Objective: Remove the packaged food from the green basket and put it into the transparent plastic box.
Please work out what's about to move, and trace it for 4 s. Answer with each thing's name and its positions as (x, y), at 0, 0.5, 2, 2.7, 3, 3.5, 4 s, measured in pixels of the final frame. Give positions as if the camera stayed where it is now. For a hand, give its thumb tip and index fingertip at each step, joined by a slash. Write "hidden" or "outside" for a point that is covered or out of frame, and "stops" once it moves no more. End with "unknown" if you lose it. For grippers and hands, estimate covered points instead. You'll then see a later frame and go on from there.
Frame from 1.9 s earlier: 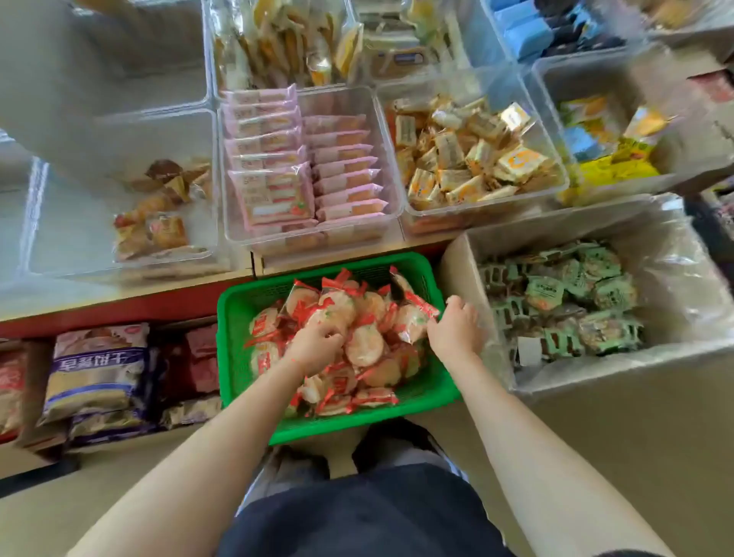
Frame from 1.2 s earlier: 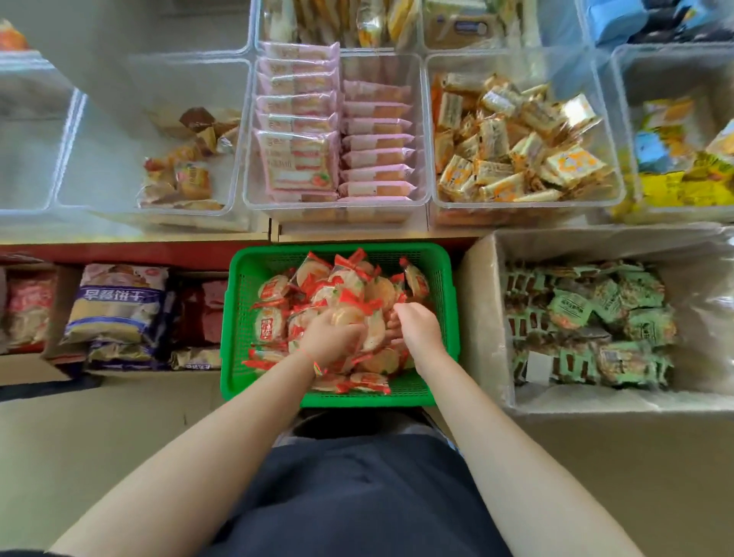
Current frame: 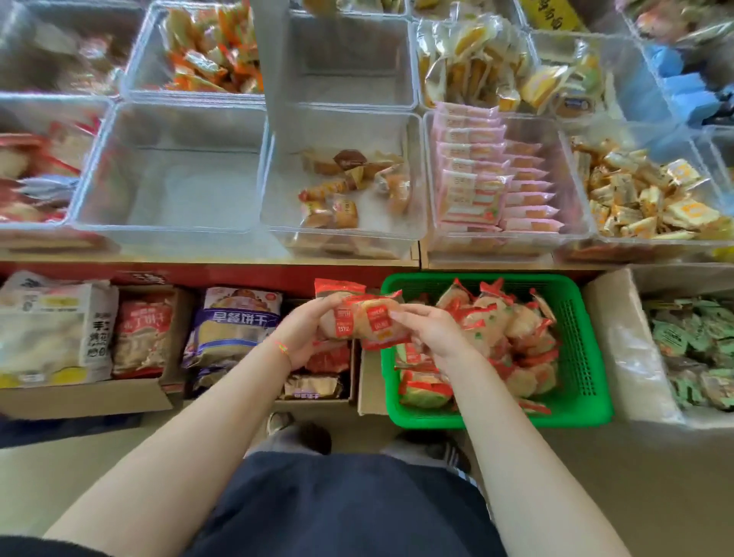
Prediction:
round cracker packet with red ends: (337, 310) (187, 281) (110, 214) (102, 218) stops
round cracker packet with red ends: (377, 320) (222, 278) (129, 185) (97, 210) (114, 210) (106, 211) (97, 213)
left hand: (343, 300)/(348, 301) (218, 274)/(229, 276) (124, 212)/(136, 223) (120, 184)/(132, 193) (121, 205)/(133, 222) (125, 201)/(139, 208) (268, 260)/(258, 272)
right hand: (391, 312)/(391, 309) (244, 291)/(263, 283) (169, 199)/(164, 195) (136, 220)/(122, 222) (149, 215)/(137, 225) (154, 202)/(143, 208) (296, 259)/(290, 268)

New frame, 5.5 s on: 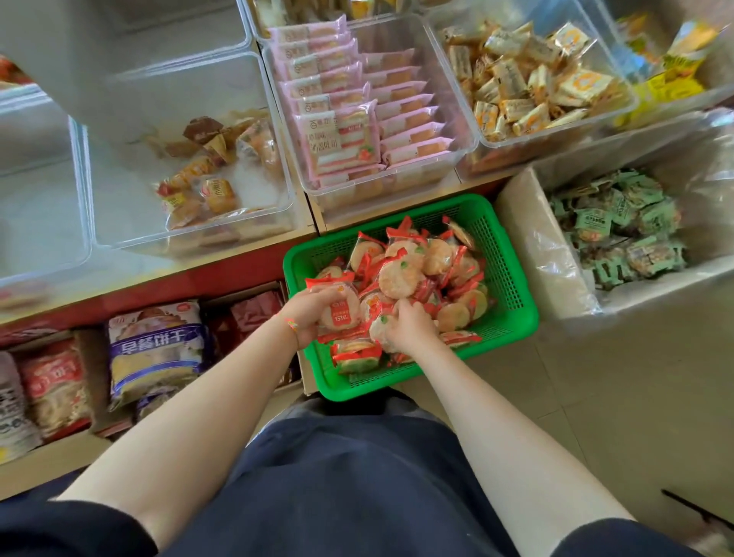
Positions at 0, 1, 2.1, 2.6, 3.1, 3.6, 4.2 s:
round cracker packet with red ends: (337, 308) (289, 297) outside outside (29, 263) stops
round cracker packet with red ends: (384, 330) (324, 286) outside outside (1, 276) stops
left hand: (346, 295)/(348, 294) (298, 273)/(311, 282) outside outside (20, 260)/(39, 257) outside/(17, 244) (190, 277)/(197, 287)
right hand: (386, 327)/(397, 309) (336, 281)/(330, 277) outside (9, 265)/(17, 279) (37, 240)/(42, 222) (26, 233)/(31, 234) (266, 274)/(260, 285)

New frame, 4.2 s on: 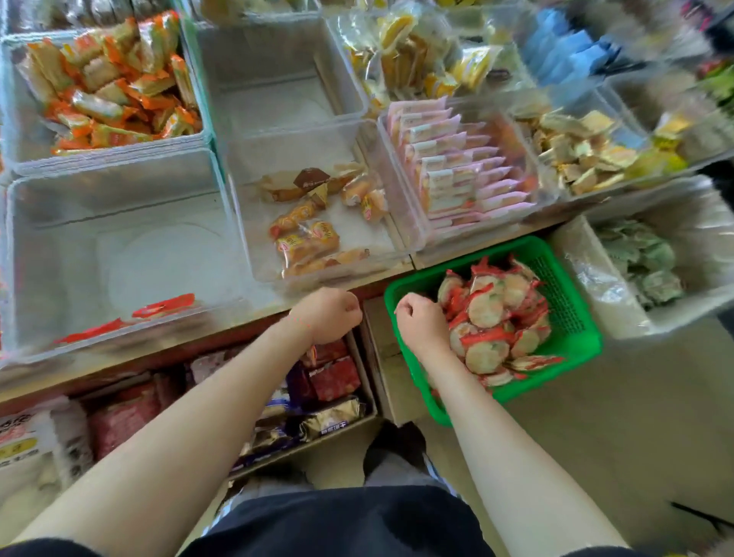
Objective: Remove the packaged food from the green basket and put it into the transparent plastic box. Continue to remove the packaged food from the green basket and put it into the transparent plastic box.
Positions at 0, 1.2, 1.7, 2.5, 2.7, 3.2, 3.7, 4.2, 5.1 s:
round cracker packet with red ends: hidden (483, 300) (473, 306) (438, 329) (443, 325) (471, 307) (276, 363) (104, 345) (62, 303)
round cracker packet with red ends: hidden hidden (467, 330) (442, 355) (464, 346) (473, 297) (317, 347) (190, 255) (206, 302)
left hand: (357, 310)/(356, 319) (479, 315)/(465, 304) (456, 294)/(457, 305) (426, 325)/(423, 330) (429, 322)/(429, 325) (456, 296)/(470, 296) (300, 344)/(302, 337) (139, 335)/(139, 318) (92, 293)/(100, 288)
right hand: (406, 307)/(399, 317) (509, 294)/(499, 301) (478, 326)/(479, 319) (452, 354)/(456, 346) (472, 343)/(472, 335) (476, 302)/(478, 289) (315, 337)/(323, 318) (201, 262)/(205, 230) (220, 285)/(220, 294)

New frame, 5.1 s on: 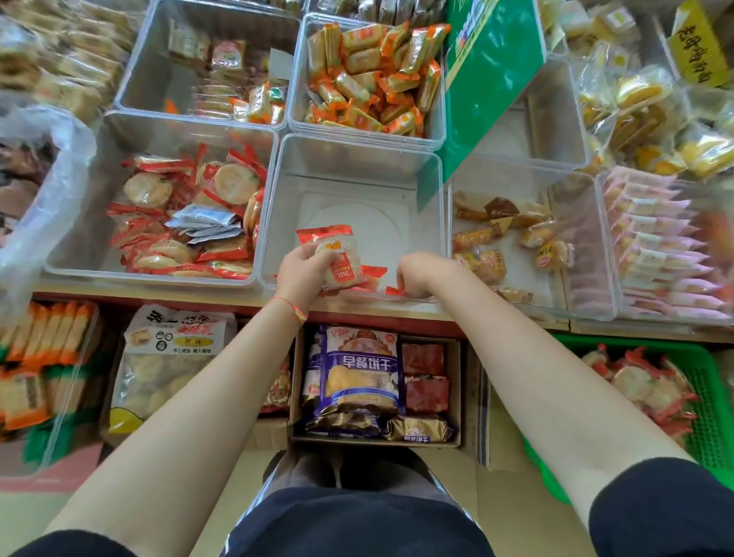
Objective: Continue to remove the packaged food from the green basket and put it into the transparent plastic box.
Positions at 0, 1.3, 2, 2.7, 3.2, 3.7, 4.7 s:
round cracker packet with red ends: (334, 257) (370, 257) (377, 287) (381, 288) (407, 296) (407, 296) hidden
left hand: (335, 253)/(338, 250) (365, 260)/(369, 238) (360, 281)/(365, 285) (373, 279)/(370, 272) (397, 263)/(399, 260) (570, 372)/(560, 374) (646, 426)/(624, 373)
right hand: (416, 281)/(405, 287) (402, 280)/(391, 281) (398, 279)/(393, 285) (395, 280)/(385, 282) (433, 262)/(419, 258) (572, 405)/(562, 396) (641, 392)/(631, 384)

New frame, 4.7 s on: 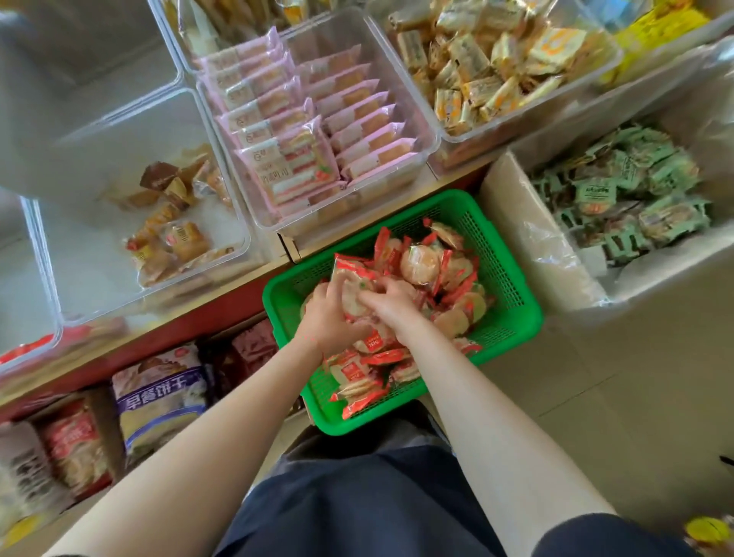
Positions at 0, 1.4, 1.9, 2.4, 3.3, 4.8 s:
round cracker packet with red ends: (354, 287) (227, 370) outside outside outside outside
round cracker packet with red ends: hidden (259, 355) outside outside outside outside
left hand: (370, 325)/(346, 277) (226, 351)/(243, 352) outside outside outside outside/(15, 340)
right hand: (356, 291)/(364, 282) (262, 351)/(277, 335) outside outside outside (38, 342)/(38, 343)

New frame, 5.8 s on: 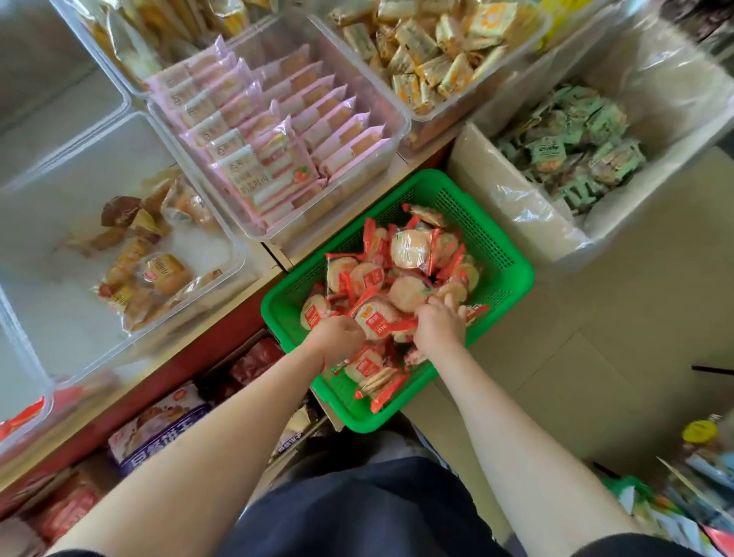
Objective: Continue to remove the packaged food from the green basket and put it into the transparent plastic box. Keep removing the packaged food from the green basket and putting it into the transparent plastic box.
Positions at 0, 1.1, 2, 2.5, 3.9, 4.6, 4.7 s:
round cracker packet with red ends: (374, 317) (333, 321) (88, 387) outside (40, 425) (50, 401) (54, 400)
round cracker packet with red ends: hidden (346, 352) (125, 409) outside outside outside outside
left hand: (357, 335)/(360, 345) (323, 335)/(322, 325) (49, 416)/(49, 412) outside outside outside outside
right hand: (418, 329)/(418, 315) (350, 344)/(377, 325) (116, 415)/(119, 367) outside outside outside outside

